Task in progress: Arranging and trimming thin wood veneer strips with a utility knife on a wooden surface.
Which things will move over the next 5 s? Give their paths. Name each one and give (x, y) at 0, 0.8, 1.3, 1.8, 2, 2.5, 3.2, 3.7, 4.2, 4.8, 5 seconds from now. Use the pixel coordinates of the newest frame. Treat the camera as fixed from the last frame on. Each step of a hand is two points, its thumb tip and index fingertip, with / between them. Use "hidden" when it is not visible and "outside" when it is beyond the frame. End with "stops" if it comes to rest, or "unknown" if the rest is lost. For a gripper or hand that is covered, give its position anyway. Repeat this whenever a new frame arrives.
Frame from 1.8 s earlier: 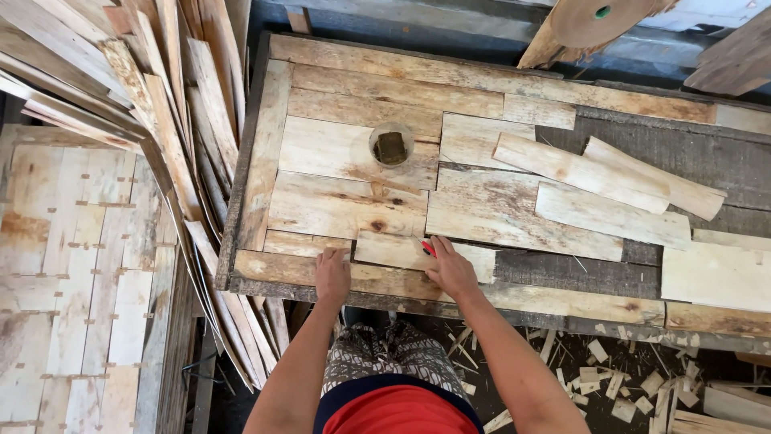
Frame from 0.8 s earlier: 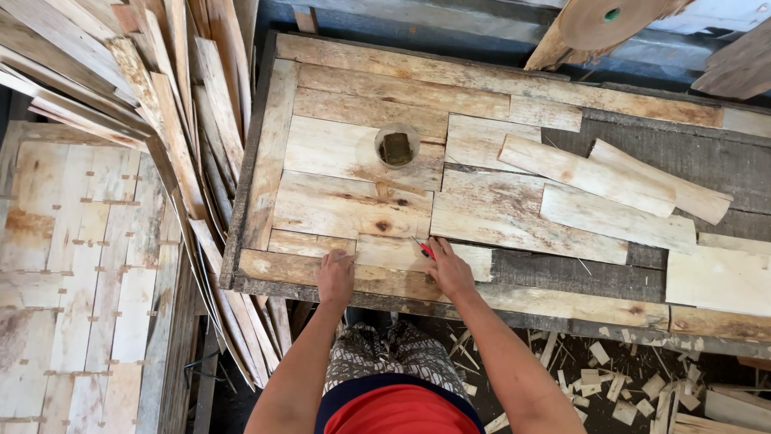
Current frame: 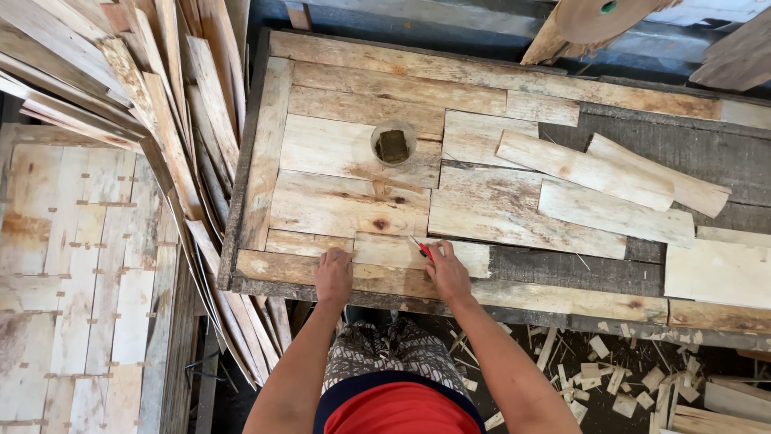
left hand: (351, 266)/(352, 257) (350, 265)/(350, 258) (350, 265)/(354, 258) (385, 274)/(398, 256) (402, 279)/(408, 253) (404, 279)/(409, 253) (398, 285)/(409, 255) stops

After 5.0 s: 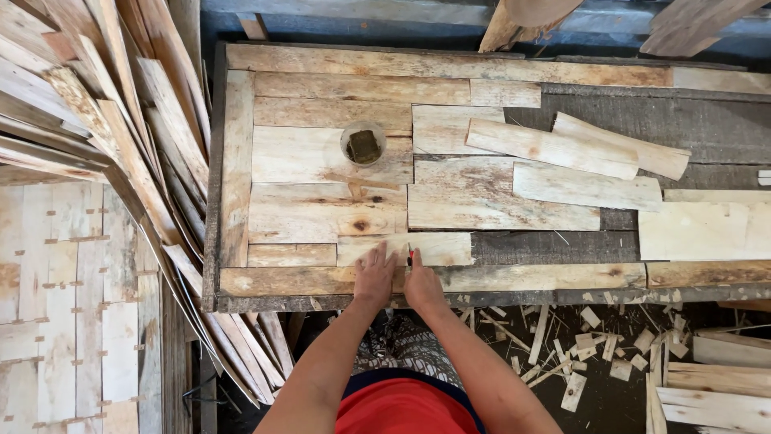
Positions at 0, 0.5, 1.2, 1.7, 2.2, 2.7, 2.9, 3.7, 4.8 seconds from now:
red utility knife: (410, 258) (413, 263) (414, 252) (414, 253) (412, 252) (411, 255) (410, 255) (410, 263) (416, 277)
right hand: (409, 275)/(420, 250) (414, 277)/(425, 253) (416, 273)/(422, 242) (416, 273)/(421, 243) (415, 272)/(419, 244) (412, 274)/(418, 246) (413, 275)/(418, 245) (413, 283)/(417, 255) (421, 292)/(420, 267)

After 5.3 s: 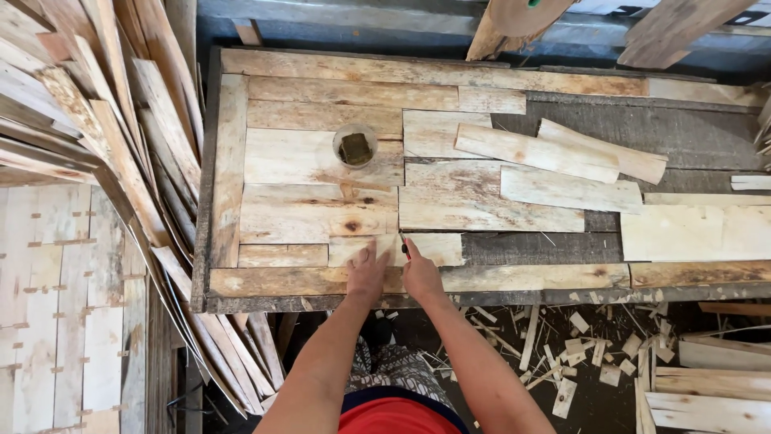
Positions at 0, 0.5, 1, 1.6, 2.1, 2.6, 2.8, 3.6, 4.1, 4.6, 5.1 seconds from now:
red utility knife: (405, 247) (404, 248) (403, 249) (402, 254) (404, 272) (410, 264) (405, 251) (404, 248) (402, 261) (403, 275) (404, 277)
right hand: (407, 263)/(410, 236) (407, 264)/(411, 238) (406, 265)/(410, 238) (404, 272)/(408, 245) (407, 290)/(409, 264) (413, 277)/(414, 253) (409, 266)/(411, 240) (406, 266)/(409, 239) (404, 279)/(408, 253) (411, 294)/(409, 265) (412, 291)/(407, 268)

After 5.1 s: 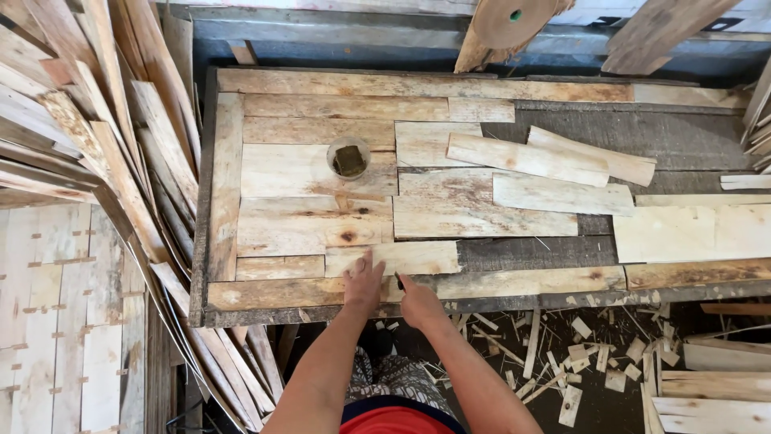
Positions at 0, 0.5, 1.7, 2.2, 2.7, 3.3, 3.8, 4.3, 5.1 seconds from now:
red utility knife: (400, 282) (399, 256) (397, 273) (399, 282) (412, 281) (459, 246) (435, 244) (456, 247) (400, 256)
pale veneer strip: (392, 259) (392, 259) (392, 259) (393, 257) (393, 255) (391, 258) (388, 259) (360, 258) (359, 259)
right hand: (408, 296)/(403, 273) (403, 272)/(405, 245) (406, 296)/(405, 264) (405, 304)/(406, 274) (415, 296)/(420, 283) (451, 256)/(461, 258) (428, 253)/(433, 253) (450, 256)/(455, 256) (403, 276)/(409, 251)

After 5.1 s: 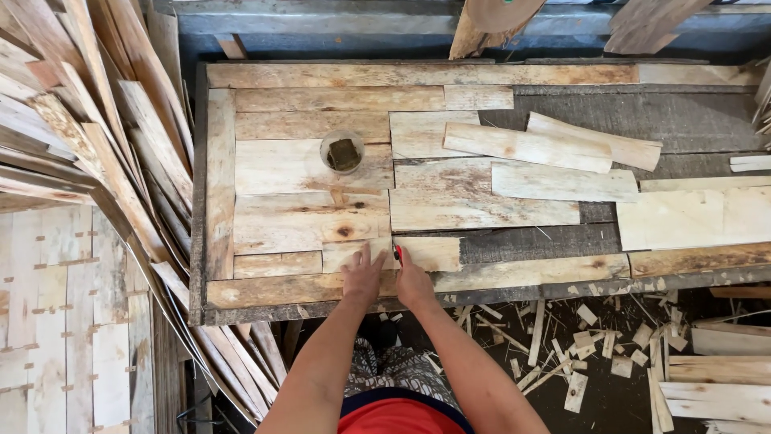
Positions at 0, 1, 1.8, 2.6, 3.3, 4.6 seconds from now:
red utility knife: (398, 252) (459, 248) (465, 256) (475, 253) (466, 243) (399, 264)
right hand: (400, 272)/(406, 246) (455, 256)/(465, 249) (454, 262)/(455, 263) (463, 260)/(463, 256) (455, 248)/(457, 247) (406, 284)/(405, 255)

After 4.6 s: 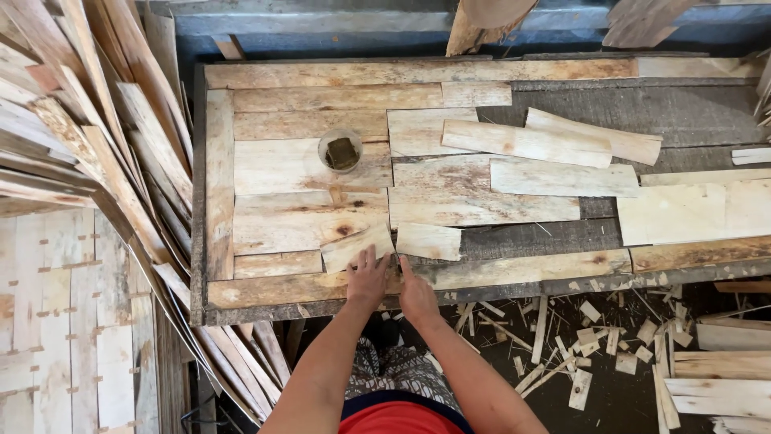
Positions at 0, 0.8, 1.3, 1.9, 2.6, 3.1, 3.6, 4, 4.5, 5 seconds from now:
red utility knife: (399, 265) (398, 266) (396, 270) (451, 252) (475, 243) (427, 217) (365, 194) (418, 224) (416, 231) (416, 238)
short pale veneer offcut: (429, 241) (429, 241) (429, 241) (421, 245) (428, 251) (380, 225) (302, 191) (285, 182) stops
left hand: (387, 278)/(386, 252) (390, 281)/(387, 253) (387, 282)/(386, 254) (382, 285)/(386, 256) (385, 287)/(389, 260) (378, 279)/(376, 259) (376, 284)/(384, 267) (366, 283)/(370, 271) (365, 286)/(369, 271) (370, 287)/(370, 259)
right hand: (407, 285)/(405, 256) (405, 287)/(405, 259) (403, 293)/(403, 264) (441, 259)/(448, 264) (456, 255)/(461, 251) (411, 229)/(416, 226) (349, 208)/(355, 206) (410, 235)/(413, 234) (403, 246)/(411, 245) (405, 252)/(410, 249)

